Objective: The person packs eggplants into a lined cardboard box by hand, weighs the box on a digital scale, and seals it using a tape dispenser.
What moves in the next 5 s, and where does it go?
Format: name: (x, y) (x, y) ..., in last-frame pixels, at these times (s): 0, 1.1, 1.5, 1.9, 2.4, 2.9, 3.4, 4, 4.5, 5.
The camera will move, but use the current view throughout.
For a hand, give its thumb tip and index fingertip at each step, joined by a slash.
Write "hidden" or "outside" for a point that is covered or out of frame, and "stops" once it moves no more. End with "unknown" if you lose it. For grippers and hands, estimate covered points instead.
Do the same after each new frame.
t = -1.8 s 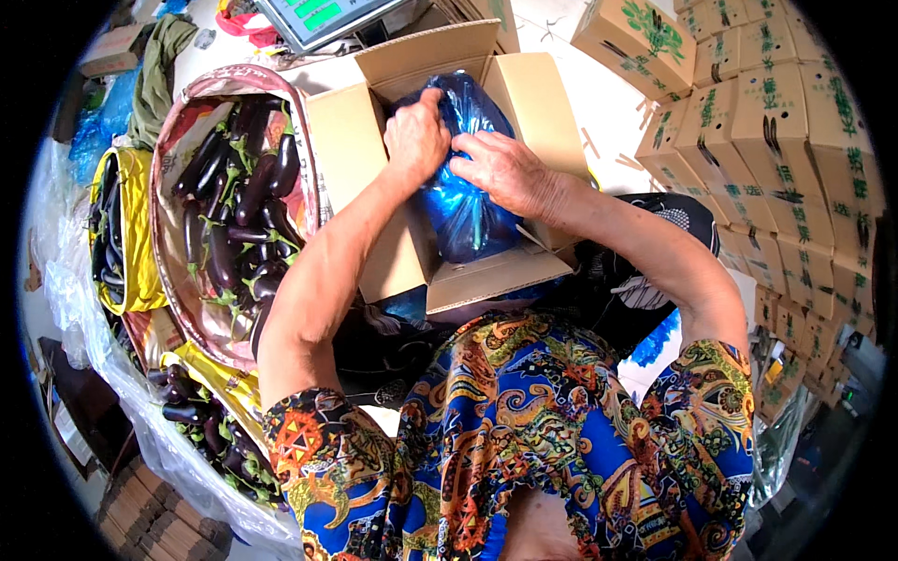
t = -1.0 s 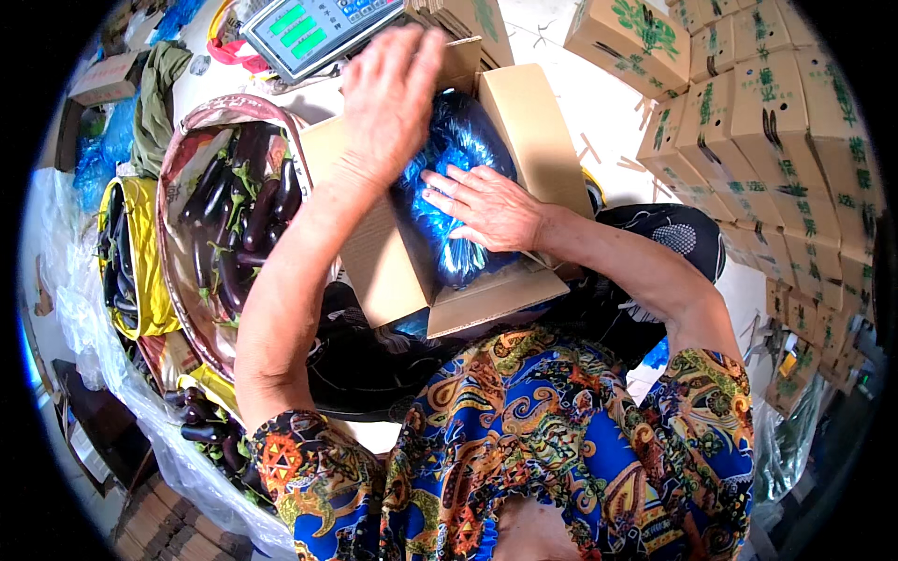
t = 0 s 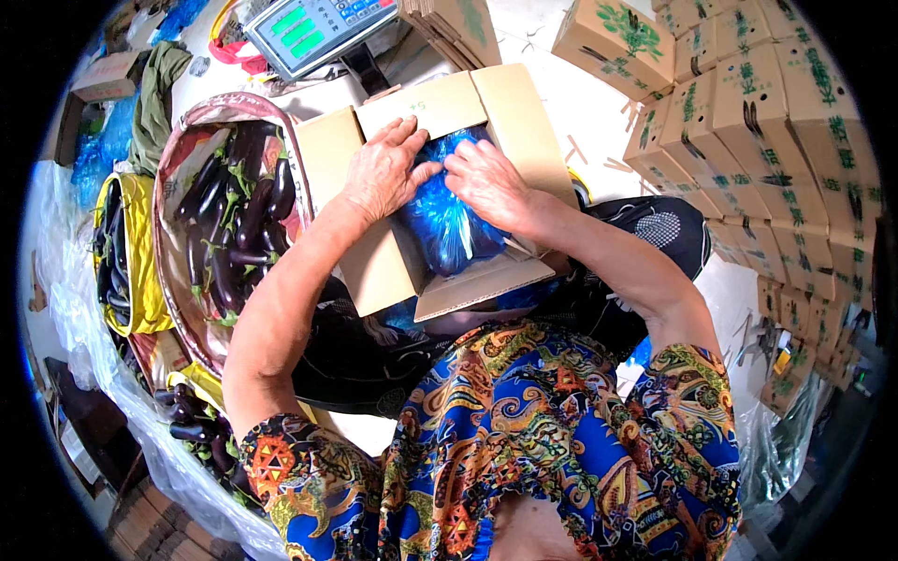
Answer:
cardboard box with green print: (438, 189) (437, 190) (432, 198) (435, 192) (439, 191) (441, 185) (415, 187) (423, 162) (426, 167) (433, 177)
blue plastic liner bag of eggplants: (452, 203) (449, 201) (439, 203) (450, 201) (458, 172) (458, 172) (458, 172) (458, 172) hidden hidden
left hand: (428, 164)/(425, 129) (419, 147)/(420, 112) (424, 158)/(421, 109) (421, 152)/(424, 101) (421, 157)/(427, 103) (453, 224)/(439, 125) (424, 196)/(425, 125) (408, 104)/(371, 65) (426, 121)/(396, 74) (430, 139)/(408, 102)
right hand: (463, 188)/(460, 183) (444, 191)/(451, 188) (477, 211)/(466, 180) (447, 200)/(435, 171) (494, 236)/(495, 196) (515, 186)/(544, 125) (486, 273)/(470, 199) (469, 257)/(450, 178) (488, 225)/(458, 162) (402, 87)/(411, 82)

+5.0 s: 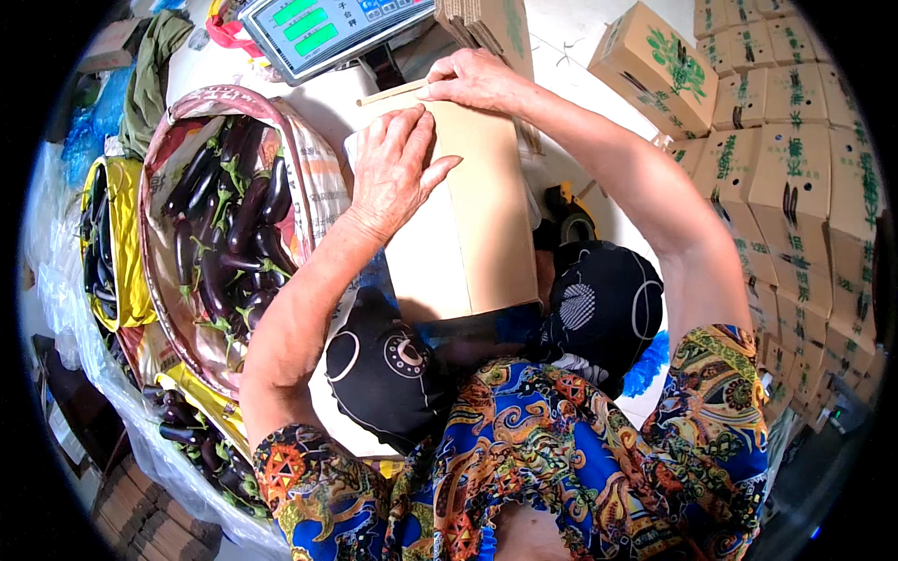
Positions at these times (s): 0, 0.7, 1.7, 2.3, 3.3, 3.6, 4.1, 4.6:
cardboard box with green print: (452, 208) (461, 193) (483, 198) (490, 214) (467, 215) stops
yellow tape dispenser: (570, 217) (570, 217) (628, 179) (573, 144) (496, 175) (448, 212) (383, 235) (347, 248)
left hand: (452, 163)/(431, 118) (444, 151)/(436, 95) (505, 110)/(499, 72) (518, 129)/(519, 103) (377, 128)/(434, 151) (413, 156)/(439, 153) (398, 162)/(413, 166) (356, 184)/(366, 189)
right hand: (424, 95)/(433, 88) (565, 19)/outside (620, 189)/(621, 176) (548, 159)/(562, 125) (507, 219)/(529, 138) (502, 218)/(516, 144) (497, 216)/(504, 148) (517, 222)/(514, 151)

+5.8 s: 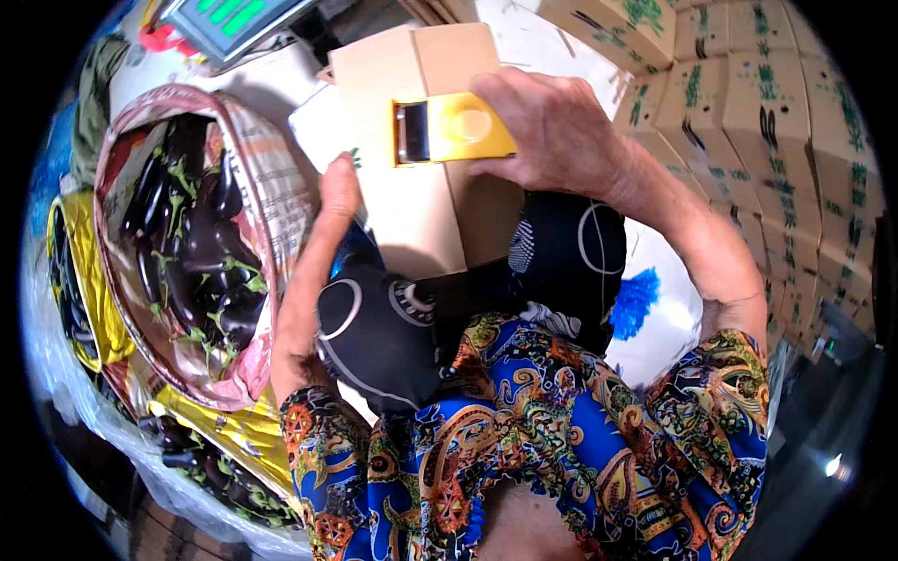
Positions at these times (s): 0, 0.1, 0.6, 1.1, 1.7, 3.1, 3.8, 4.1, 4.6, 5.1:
cardboard box with green print: (428, 157) (440, 155) (444, 165) (439, 153) (426, 157) (394, 149) (397, 150) (413, 154) (409, 130) (375, 139)
yellow tape dispenser: (449, 130) (455, 130) (438, 132) (437, 153) (546, 143) (351, 145) (512, 152) (530, 163) (380, 123) (385, 125)
left hand: (350, 152)/(349, 151) (329, 110)/(323, 99) (421, 62)/(408, 21) (440, 60)/(415, 45) (432, 60)/(407, 47) (328, 114)/(327, 106) (310, 120)/(330, 137) (325, 120)/(360, 128) (317, 80)/(340, 86) (300, 89)/(298, 98)
right hand: (473, 157)/(489, 94) (475, 153)/(492, 92) (466, 157)/(474, 91) (471, 185)/(472, 121) (571, 168)/(575, 120) (381, 166)/(379, 117) (523, 172)/(528, 132) (535, 182)/(547, 146) (437, 147)/(433, 94) (428, 161)/(413, 88)

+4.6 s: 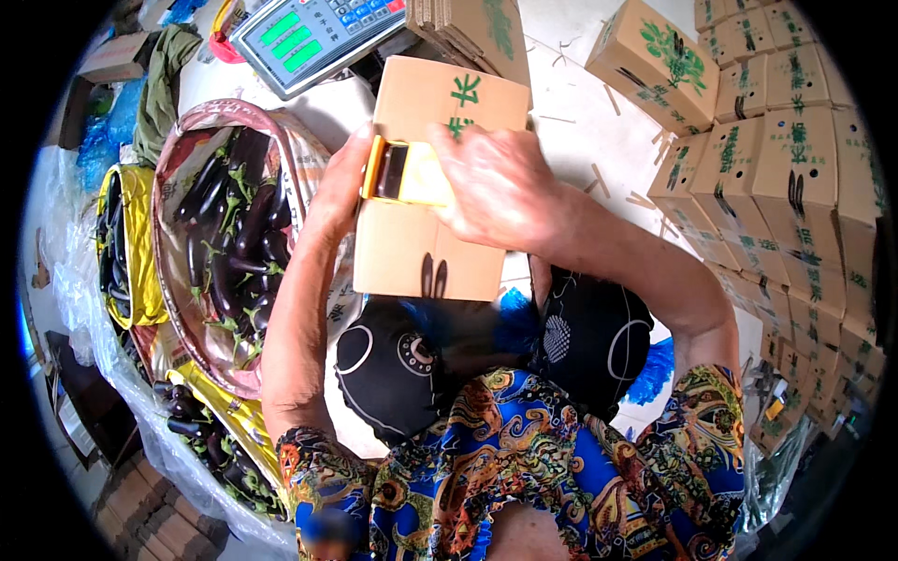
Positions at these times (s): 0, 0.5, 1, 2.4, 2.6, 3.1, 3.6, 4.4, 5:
cardboard box with green print: (438, 180) (409, 181) (397, 182) (383, 176) (382, 178) (451, 181) (516, 206) (465, 211) (497, 173)
yellow tape dispenser: (410, 173) (414, 175) (543, 204) (472, 184) (509, 188) (617, 187) (622, 185) (546, 155) (643, 178)
left hand: (360, 124)/(383, 129) (346, 129)/(346, 135) (332, 137)/(329, 151) (306, 135)/(309, 140) (306, 136)/(309, 148) (404, 126)/(387, 101) (526, 232)/(547, 175) (396, 245)/(419, 246) (374, 121)/(366, 112)
right hand: (459, 198)/(457, 149) (450, 210)/(440, 142) (548, 231)/(560, 183) (497, 201)/(496, 188) (489, 209)/(482, 195) (613, 178)/(618, 174) (633, 170)/(617, 166) (544, 137)/(537, 130) (664, 173)/(642, 158)

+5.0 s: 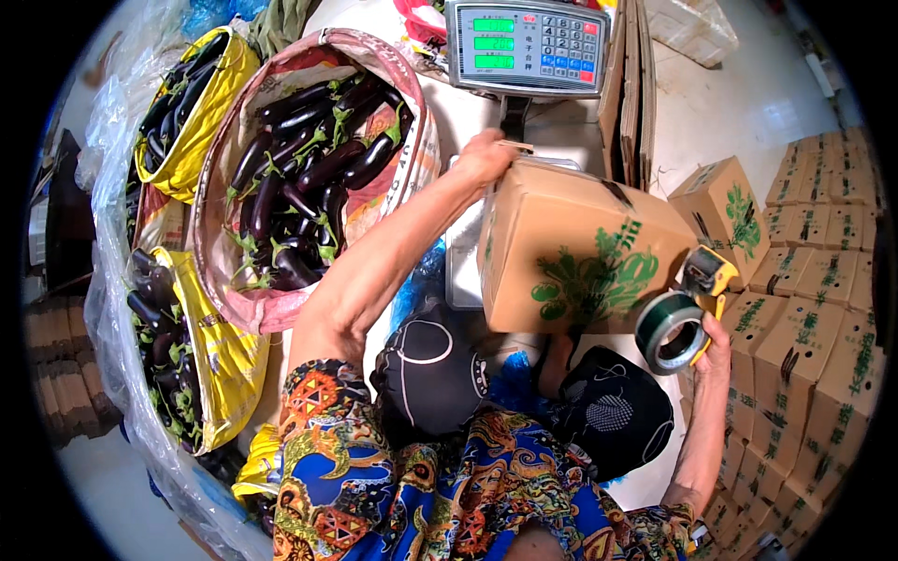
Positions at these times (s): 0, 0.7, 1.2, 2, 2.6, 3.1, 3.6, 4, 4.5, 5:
cardboard box with green print: (575, 250) (552, 234) (565, 263) (575, 268) (575, 268) (575, 268) (575, 268) (575, 268) (573, 275) (573, 267)
yellow tape dispenser: (685, 311) (647, 325) (655, 331) (637, 260) (614, 254) (614, 261) (588, 251) (586, 264) (607, 272) (602, 268)
left hand: (514, 150)/(505, 137) (513, 139)/(513, 125) (563, 178)/(545, 163) (597, 220)/(602, 228) (579, 214)/(574, 229) (437, 161)/(436, 173) (460, 186)/(454, 190) (504, 214)/(501, 222) (523, 189)/(529, 194) (560, 183)/(544, 149)
right hand: (703, 315)/(691, 296) (660, 328)/(652, 293) (660, 328)/(659, 318) (620, 297)/(659, 260) (608, 293)/(644, 256) (621, 301)/(653, 267) (597, 295)/(632, 257) (593, 295)/(624, 260) (609, 301)/(633, 263) (610, 298)/(633, 266)

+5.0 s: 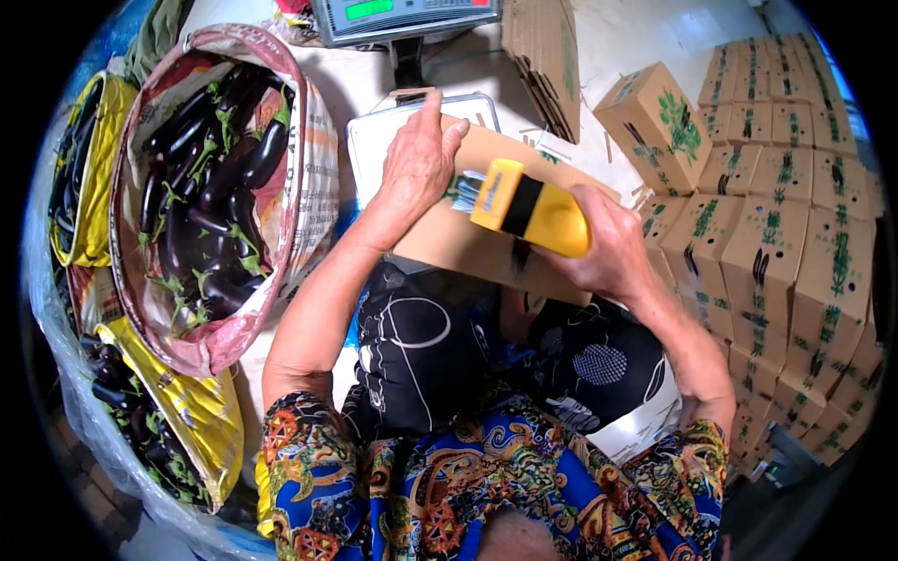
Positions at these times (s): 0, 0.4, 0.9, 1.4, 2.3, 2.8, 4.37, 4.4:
cardboard box with green print: (498, 210) (505, 215) (517, 221) (506, 220) (507, 221) (509, 222) (522, 222) (530, 216)
yellow tape dispenser: (530, 209) (597, 241) (601, 257) (551, 265) (562, 259) (552, 260) (611, 270) (611, 270)
left hand: (460, 125)/(434, 94) (436, 125)/(418, 102) (429, 120)/(411, 98) (411, 109)/(402, 89) (417, 106)/(404, 82) (417, 110)/(401, 90) (435, 161)/(446, 159) (448, 153)/(457, 152)
right hand: (547, 239)/(565, 198) (620, 270)/(637, 239) (614, 277)/(633, 250) (548, 282)/(570, 254) (544, 246)/(545, 244) (530, 249)/(533, 244) (589, 230)/(561, 217) (597, 231)/(570, 218)

